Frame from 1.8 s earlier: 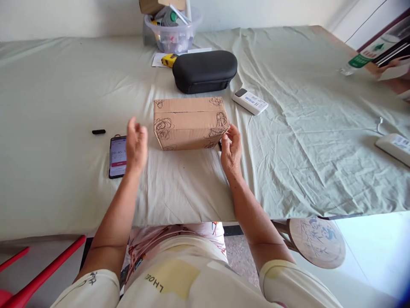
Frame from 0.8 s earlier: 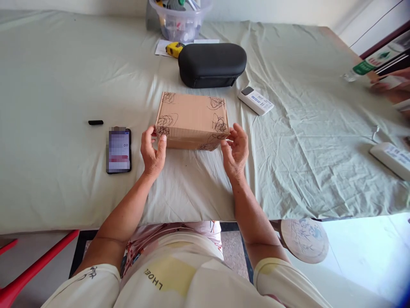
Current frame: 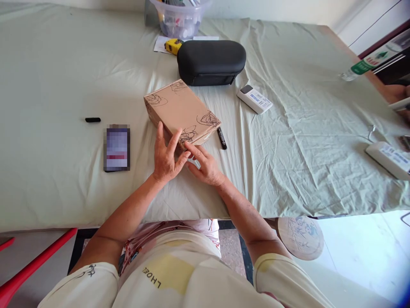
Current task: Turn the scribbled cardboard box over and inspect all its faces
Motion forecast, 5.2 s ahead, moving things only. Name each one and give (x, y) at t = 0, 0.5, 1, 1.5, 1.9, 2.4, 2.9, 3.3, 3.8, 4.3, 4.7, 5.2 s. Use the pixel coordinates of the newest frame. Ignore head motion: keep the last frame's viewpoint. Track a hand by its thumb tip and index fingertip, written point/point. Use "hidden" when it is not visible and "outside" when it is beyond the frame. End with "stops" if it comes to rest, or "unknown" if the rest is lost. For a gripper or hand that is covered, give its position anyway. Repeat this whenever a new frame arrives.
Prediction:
scribbled cardboard box: (182, 113) (183, 113) (181, 111) (194, 108) (189, 109) (184, 107) (183, 105) (192, 104) (193, 110) (189, 116) (186, 118) (181, 119)
left hand: (186, 151)/(178, 129) (182, 146)/(176, 128) (174, 143)/(166, 124) (182, 145)/(172, 134) (179, 142)/(172, 136) (173, 139)/(170, 138) (176, 141)/(164, 125) (181, 141)/(160, 124) (171, 138)/(162, 122) (151, 127)/(162, 121) (162, 134)/(157, 114) (151, 128)/(150, 119)
right hand: (187, 162)/(186, 141) (206, 143)/(220, 120) (203, 147)/(209, 126) (214, 141)/(227, 120) (202, 148)/(200, 137) (202, 145)/(202, 138) (192, 157)/(189, 138) (188, 160)/(181, 146) (203, 147)/(204, 128) (219, 136)/(216, 135) (213, 137)/(212, 136) (203, 144)/(205, 138)

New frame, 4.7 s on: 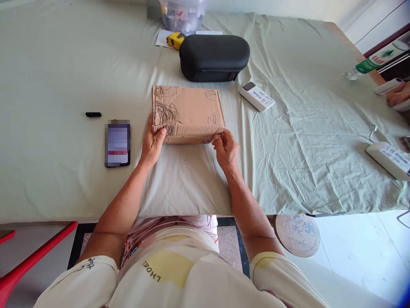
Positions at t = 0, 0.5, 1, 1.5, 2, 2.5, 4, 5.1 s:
scribbled cardboard box: (188, 114) (182, 115) (192, 116) (191, 115) (188, 113) (188, 112) (188, 105) (178, 109)
left hand: (163, 129)/(159, 109) (152, 123)/(151, 114) (188, 142)/(152, 117) (164, 131)/(149, 116) (164, 129)/(152, 118) (167, 136)/(155, 125) (190, 145)/(186, 130) (167, 133)/(157, 117)
right hand: (215, 134)/(213, 132) (204, 141)/(206, 135) (194, 142)/(218, 126) (226, 133)/(222, 125) (210, 140)/(211, 138) (210, 142)/(210, 141) (195, 151)/(189, 135) (197, 150)/(194, 137)

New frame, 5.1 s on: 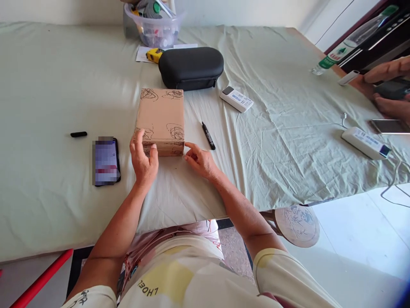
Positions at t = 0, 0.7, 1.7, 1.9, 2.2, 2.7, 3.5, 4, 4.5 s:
scribbled cardboard box: (161, 121) (163, 121) (165, 120) (164, 119) (165, 119) (165, 119) (167, 119) (174, 115) (172, 115)
left hand: (153, 144)/(141, 130) (163, 149)/(146, 131) (165, 149)/(148, 133) (165, 149)/(149, 133) (164, 149)/(148, 132) (165, 149)/(149, 132) (174, 152)/(145, 131) (154, 147)/(143, 136) (143, 135)/(122, 118)
right hand: (185, 156)/(181, 144) (191, 152)/(189, 139) (191, 151)/(189, 139) (191, 151)/(189, 139) (192, 151)/(189, 139) (191, 151)/(189, 139) (194, 148)/(196, 131) (195, 145)/(208, 121) (185, 148)/(201, 123)

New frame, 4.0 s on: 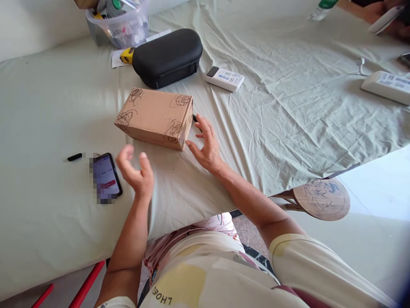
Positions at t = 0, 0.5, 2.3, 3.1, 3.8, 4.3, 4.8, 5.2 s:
scribbled cardboard box: (156, 117) (154, 117) (153, 123) (159, 120) (163, 119) (159, 119) (146, 129) (139, 131)
left hand: (143, 154)/(130, 146) (131, 145)/(110, 133) (129, 150)/(133, 150) (130, 150)/(136, 148) (131, 149)/(137, 147) (127, 148)/(134, 148) (115, 151)/(114, 147) (132, 152)/(113, 139)
right hand: (186, 142)/(192, 113) (178, 147)/(186, 117) (191, 138)/(190, 136) (195, 141)/(193, 135) (195, 141)/(194, 136) (194, 139)/(193, 136) (178, 154)/(185, 153) (167, 165)/(164, 165)

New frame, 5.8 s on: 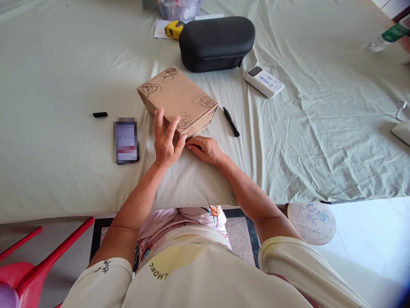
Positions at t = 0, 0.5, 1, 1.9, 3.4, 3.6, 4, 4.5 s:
scribbled cardboard box: (177, 103) (178, 102) (178, 101) (181, 104) (181, 103) (181, 102) (186, 99) (197, 107)
left hand: (185, 137)/(178, 117) (184, 137)/(178, 116) (185, 136)/(177, 117) (180, 134)/(181, 121) (169, 129)/(162, 112) (186, 136)/(178, 119) (183, 135)/(184, 123) (174, 135)/(181, 125)
right hand: (189, 145)/(184, 146) (188, 145)/(184, 145) (190, 143)/(187, 145) (188, 136)/(192, 113) (188, 152)/(181, 146) (188, 151)/(181, 145) (189, 150)/(185, 128) (210, 129)/(215, 108)

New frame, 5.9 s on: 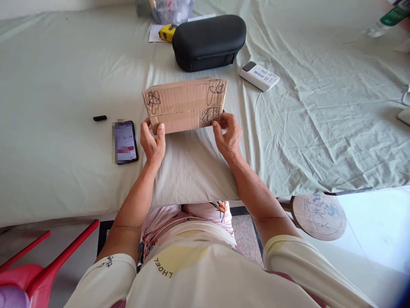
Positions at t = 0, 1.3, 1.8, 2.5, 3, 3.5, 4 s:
scribbled cardboard box: (184, 106) (188, 105) (188, 104) (187, 103) (181, 98) (180, 108) (171, 103)
left hand: (161, 125)/(154, 120) (178, 127)/(178, 114) (184, 128)/(184, 114) unknown
right hand: (213, 121)/(213, 117) (201, 124)/(209, 102) (204, 124)/(206, 104) (208, 128)/(210, 116) (215, 122)/(222, 103) (211, 124)/(209, 116) (187, 147)/(180, 131)

